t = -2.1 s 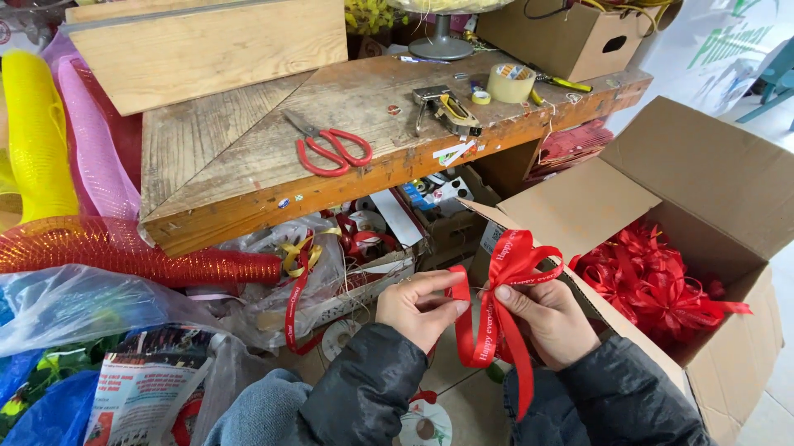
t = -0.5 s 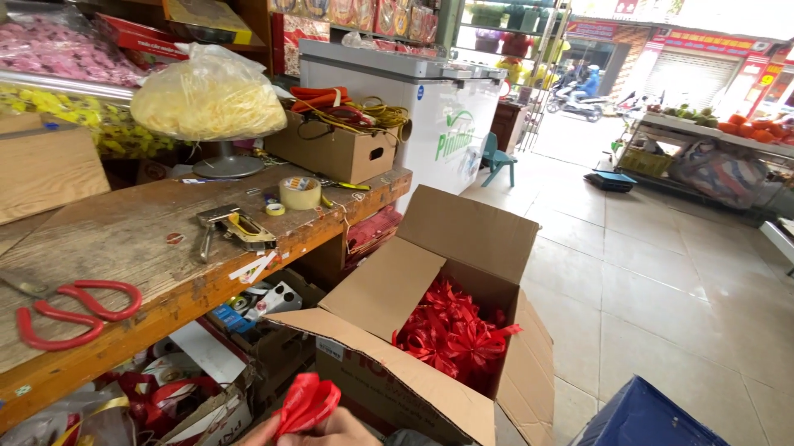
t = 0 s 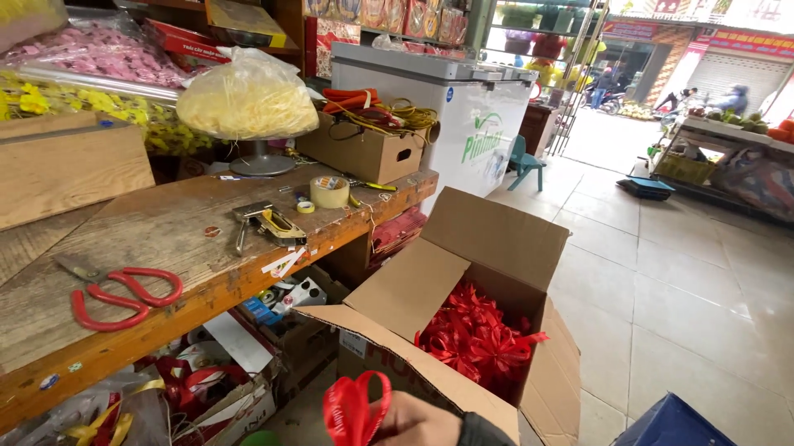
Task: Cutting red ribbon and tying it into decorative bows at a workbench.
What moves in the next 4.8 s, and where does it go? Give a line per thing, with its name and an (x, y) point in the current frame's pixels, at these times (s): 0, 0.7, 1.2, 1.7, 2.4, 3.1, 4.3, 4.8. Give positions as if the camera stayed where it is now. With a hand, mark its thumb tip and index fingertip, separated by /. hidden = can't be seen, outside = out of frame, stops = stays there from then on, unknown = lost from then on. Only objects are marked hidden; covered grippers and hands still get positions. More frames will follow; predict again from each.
red printed ribbon bow: (344, 407) (372, 403) (332, 417) (327, 415) (318, 423) (310, 429) (365, 395) (333, 418)

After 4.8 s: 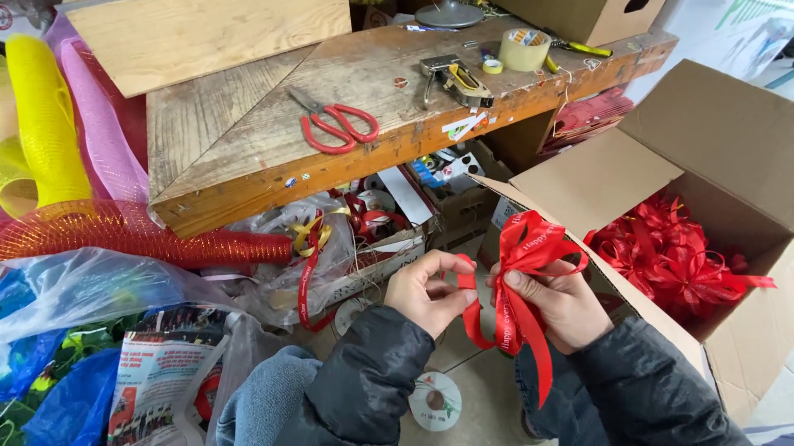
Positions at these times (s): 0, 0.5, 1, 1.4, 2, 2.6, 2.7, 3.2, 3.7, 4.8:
red printed ribbon bow: (509, 273) (496, 278) (503, 277) (493, 279) (525, 284) (559, 287) (548, 280) (523, 276) (511, 273) (492, 276)
left hand: (469, 293)/(470, 264) (476, 297)/(477, 259) (487, 295)/(483, 252) (481, 296)/(481, 255) (456, 262)/(467, 246) (407, 242)/(410, 228) (418, 253)/(423, 226) (474, 287)/(477, 246) (479, 296)/(471, 244) (469, 295)/(471, 251)
right hand: (500, 275)/(497, 263) (494, 271)/(495, 264) (493, 274)/(493, 263) (480, 272)/(483, 254) (513, 289)/(513, 278) (551, 291)/(559, 305) (542, 284)/(564, 309) (509, 281)/(505, 259) (504, 274)/(497, 259) (487, 278)/(483, 278)

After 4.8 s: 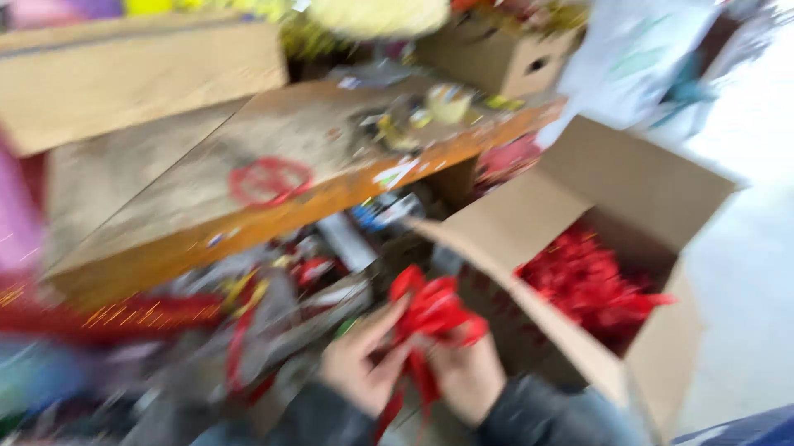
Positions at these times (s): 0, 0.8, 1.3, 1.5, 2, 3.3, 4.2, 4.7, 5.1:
red printed ribbon bow: (422, 325) (451, 300) (509, 271) (533, 263) (475, 294) (435, 307) (420, 315) (422, 311) (412, 322)
right hand: (415, 328)/(412, 328) (442, 296)/(448, 285) (500, 267)/(496, 265) (543, 263)/(521, 254) (472, 296)/(459, 285) (437, 305)/(429, 296) (414, 317)/(413, 309) (415, 308)/(418, 310) (403, 329)/(406, 324)

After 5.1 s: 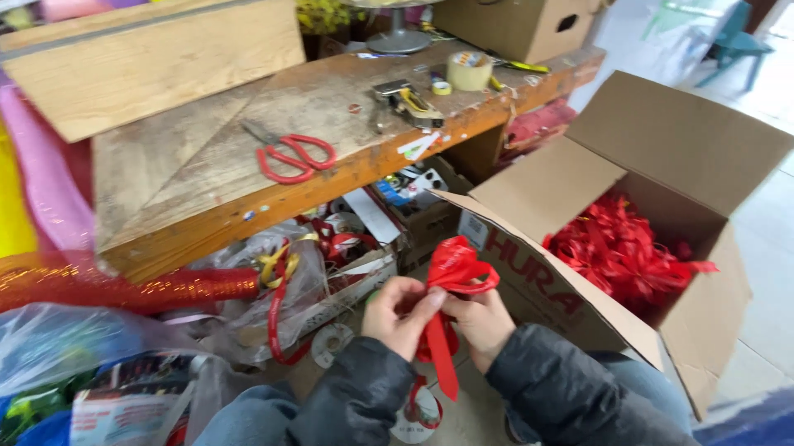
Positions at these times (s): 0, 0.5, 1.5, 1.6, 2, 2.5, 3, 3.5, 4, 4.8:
red printed ribbon bow: (442, 290) (435, 297) (308, 319) (308, 317) (282, 300) (247, 292) (235, 287) (238, 292) stops
red-handled scissors: (288, 151) (288, 151) (288, 151) (288, 151) (288, 151) (278, 147) (302, 179) (393, 378) (380, 368) (330, 189)
left hand: (440, 294)/(428, 297) (443, 307)/(432, 295) (305, 321)/(310, 315) (301, 320)/(305, 313) (279, 306)/(271, 302) (245, 295)/(247, 291) (228, 283)/(240, 280) (225, 288)/(234, 275) (225, 290)/(236, 279) (231, 294)/(236, 284)
right hand: (433, 296)/(436, 291) (429, 294)/(437, 277) (428, 351)/(429, 359) (426, 338)/(420, 343) (337, 313)/(336, 324) (297, 161)/(304, 152) (313, 204)/(316, 203) (414, 376)/(395, 371) (399, 351)/(357, 404) (320, 188)/(324, 196)

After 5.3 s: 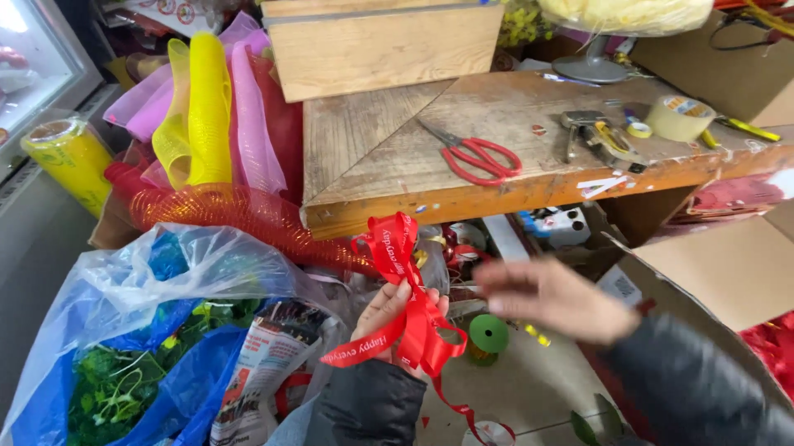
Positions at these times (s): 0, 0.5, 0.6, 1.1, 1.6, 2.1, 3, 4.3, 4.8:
red printed ribbon bow: (408, 287) (525, 346) (544, 361) (548, 345) (551, 341) (575, 356) (588, 351) (593, 359) (601, 378)
gold twist tie: (533, 332) (573, 413) (580, 409) (623, 387) (588, 364) (539, 354) (592, 345) (606, 354) hidden
left hand: (405, 286)/(410, 277) (522, 343)/(514, 339) (541, 358)/(532, 352) (540, 346)/(526, 324) (529, 332)/(525, 325) (536, 352)/(535, 344) (568, 348)/(572, 341) (573, 345)/(573, 331) (553, 367)/(565, 348)
right hand: (491, 297)/(473, 278) (552, 382)/(548, 396) (558, 358)/(549, 371) (587, 353)/(567, 342) (606, 388)/(590, 362) (582, 375)/(563, 338) (612, 358)/(599, 351) (648, 382)/(633, 368) (661, 367)/(638, 369)

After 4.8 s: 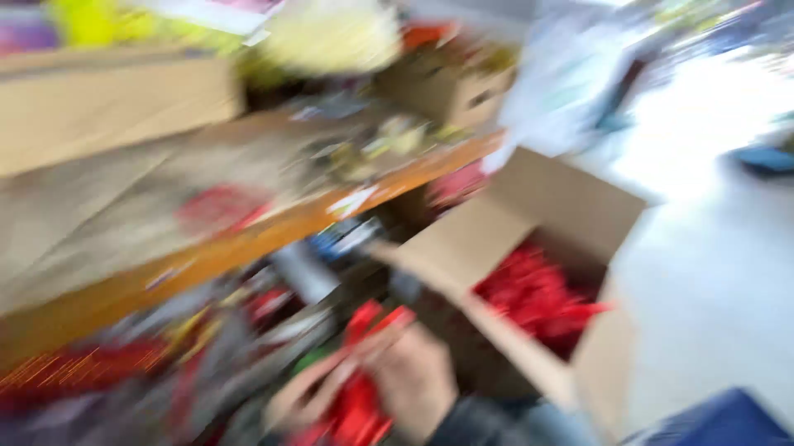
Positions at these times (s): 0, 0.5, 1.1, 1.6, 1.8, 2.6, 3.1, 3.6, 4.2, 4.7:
red printed ribbon bow: (360, 372) (379, 370) (373, 352) (362, 347) (370, 351) (384, 372) (366, 365) (370, 368) (383, 366) (374, 369)
gold twist tie: hidden hidden (399, 323) (392, 334) (385, 350) (414, 376) (397, 354) (374, 365) (412, 381) (401, 377)
left hand: (340, 378)/(349, 354) (365, 371)/(367, 348) (370, 376)/(376, 374) (357, 361)/(356, 362) (362, 367)/(363, 363) (382, 382)/(376, 369) (362, 370)/(361, 364) (368, 375)/(368, 370) stops
right hand: (368, 347)/(357, 356) (371, 333)/(367, 340) (389, 326)/(386, 339) (392, 331)/(386, 325) (386, 350)/(392, 365) (408, 331)/(408, 321) (463, 317)/(463, 294) (383, 377)/(371, 367) (386, 377)/(384, 390) (389, 381)/(377, 365)

